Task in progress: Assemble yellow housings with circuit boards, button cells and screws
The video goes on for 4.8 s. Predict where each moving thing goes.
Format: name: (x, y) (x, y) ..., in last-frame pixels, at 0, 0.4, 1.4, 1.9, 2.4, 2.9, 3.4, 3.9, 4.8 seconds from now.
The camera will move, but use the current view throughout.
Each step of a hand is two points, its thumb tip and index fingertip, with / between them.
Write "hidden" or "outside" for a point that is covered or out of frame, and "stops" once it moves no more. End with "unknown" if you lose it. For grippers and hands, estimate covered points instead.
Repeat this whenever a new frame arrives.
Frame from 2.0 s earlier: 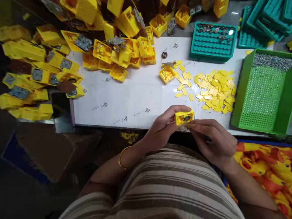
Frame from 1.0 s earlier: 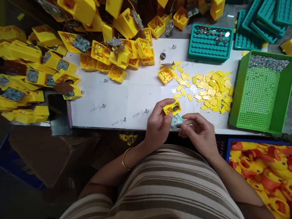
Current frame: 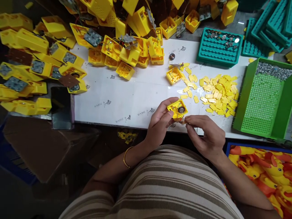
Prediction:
left hand: (174, 111)/(177, 100) (174, 114)/(180, 104) (180, 122)/(183, 107) (180, 119)/(183, 103) (179, 117)/(182, 103) (177, 109)/(177, 103) (177, 114)/(179, 105) (175, 117)/(182, 106) (183, 119)/(183, 107)
right hand: (188, 128)/(185, 123) (190, 127)/(180, 121) (188, 124)/(182, 121) (187, 120)/(179, 111) (186, 121)/(177, 116) (185, 127)/(178, 123) (185, 126)/(178, 122) (187, 122)/(180, 118) (187, 118)/(180, 116)

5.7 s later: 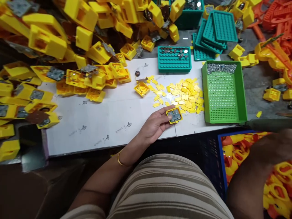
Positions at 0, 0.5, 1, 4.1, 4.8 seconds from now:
yellow plastic housing: (174, 115) (192, 122) (196, 123) (179, 116) (169, 104)
small circuit board with gray pad: (174, 115) (192, 122) (196, 123) hidden hidden
gray electric screwdriver: hidden outside outside (275, 128) (275, 128)
left hand: (173, 117)/(174, 107) (193, 122)/(193, 116) (197, 122)/(197, 119) (176, 125)/(184, 107) (168, 107)/(172, 96)

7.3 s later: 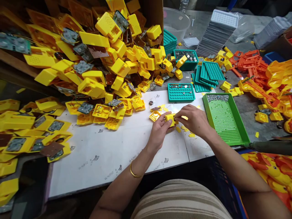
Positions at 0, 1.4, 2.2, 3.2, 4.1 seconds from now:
yellow plastic housing: (170, 120) (167, 119) (174, 123) (163, 113) (175, 137)
left hand: (174, 119)/(172, 113) (169, 117)/(170, 113) (177, 123)/(177, 116) (164, 114)/(164, 110) (174, 135)/(175, 132)
right hand: (176, 117)/(176, 120) (173, 117)/(172, 117) (176, 123)/(176, 116) (181, 128)/(178, 120) (192, 166)/(185, 164)

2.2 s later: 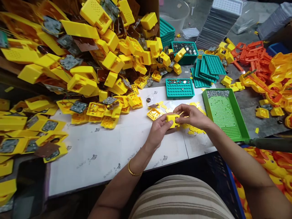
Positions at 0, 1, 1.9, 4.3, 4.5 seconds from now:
yellow plastic housing: (172, 120) (161, 110) (174, 135) (208, 146) (209, 146)
gray electric screwdriver: (273, 144) (273, 144) (273, 144) outside outside
left hand: (176, 121)/(175, 113) (161, 112)/(162, 107) (172, 133)/(174, 129) (212, 143)/(209, 141) (215, 144)/(211, 142)
right hand: (174, 121)/(175, 113) (179, 126)/(176, 118) (190, 163)/(184, 161) (282, 127)/(280, 117) (258, 126)/(257, 118)

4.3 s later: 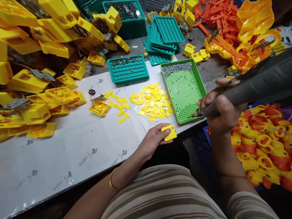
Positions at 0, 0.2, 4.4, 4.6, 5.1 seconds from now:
yellow plastic housing: (99, 108) (99, 108) (85, 113) (40, 134) (119, 156)
small circuit board with gray pad: (97, 97) (97, 97) hidden (66, 121) (130, 143)
gray electric screwdriver: (251, 88) (243, 94) hidden hidden (221, 114)
small round black speaker: (92, 92) (92, 92) hidden (99, 128) hidden
left hand: (171, 129)/(171, 126) (173, 129)/(173, 127) (84, 110)/(95, 111) (13, 125)/(75, 125) (123, 165)/(131, 150)
right hand: (221, 96)/(221, 84) (199, 101)/(200, 90) (156, 135)/(151, 125) (112, 115)/(110, 110) (142, 134)/(132, 134)

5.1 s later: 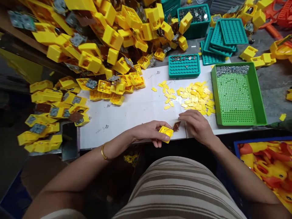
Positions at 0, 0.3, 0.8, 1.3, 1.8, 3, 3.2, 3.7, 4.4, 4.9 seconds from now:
yellow plastic housing: (166, 133) (166, 133) (168, 134) (174, 135) (175, 130) (178, 129) (179, 130) (177, 130) (175, 132) (173, 128)
small circuit board with gray pad: (177, 126) (178, 130) (178, 126) (181, 126) (180, 118) (187, 122) (186, 123) (186, 123) (185, 127) (184, 121)
small round black speaker: hidden hidden hidden hidden (186, 126) (182, 131) (182, 132) (181, 131) hidden hidden
left hand: (172, 140)/(172, 133) (170, 142)/(169, 130) (180, 138)/(173, 137) (172, 135)/(178, 131) (174, 133)/(180, 124) (178, 127)/(182, 121) (180, 130)/(183, 122) (178, 131)/(181, 122) (184, 137)/(181, 127) (181, 133)/(176, 124)
right hand: (186, 121)/(178, 119) (191, 135)/(182, 128) (190, 127)/(186, 126) (190, 130)/(186, 127) (187, 128)/(187, 125) (184, 133)/(183, 133) (183, 133)/(184, 134) (184, 135)/(182, 133) (190, 129)/(180, 124) (186, 129)/(181, 125)

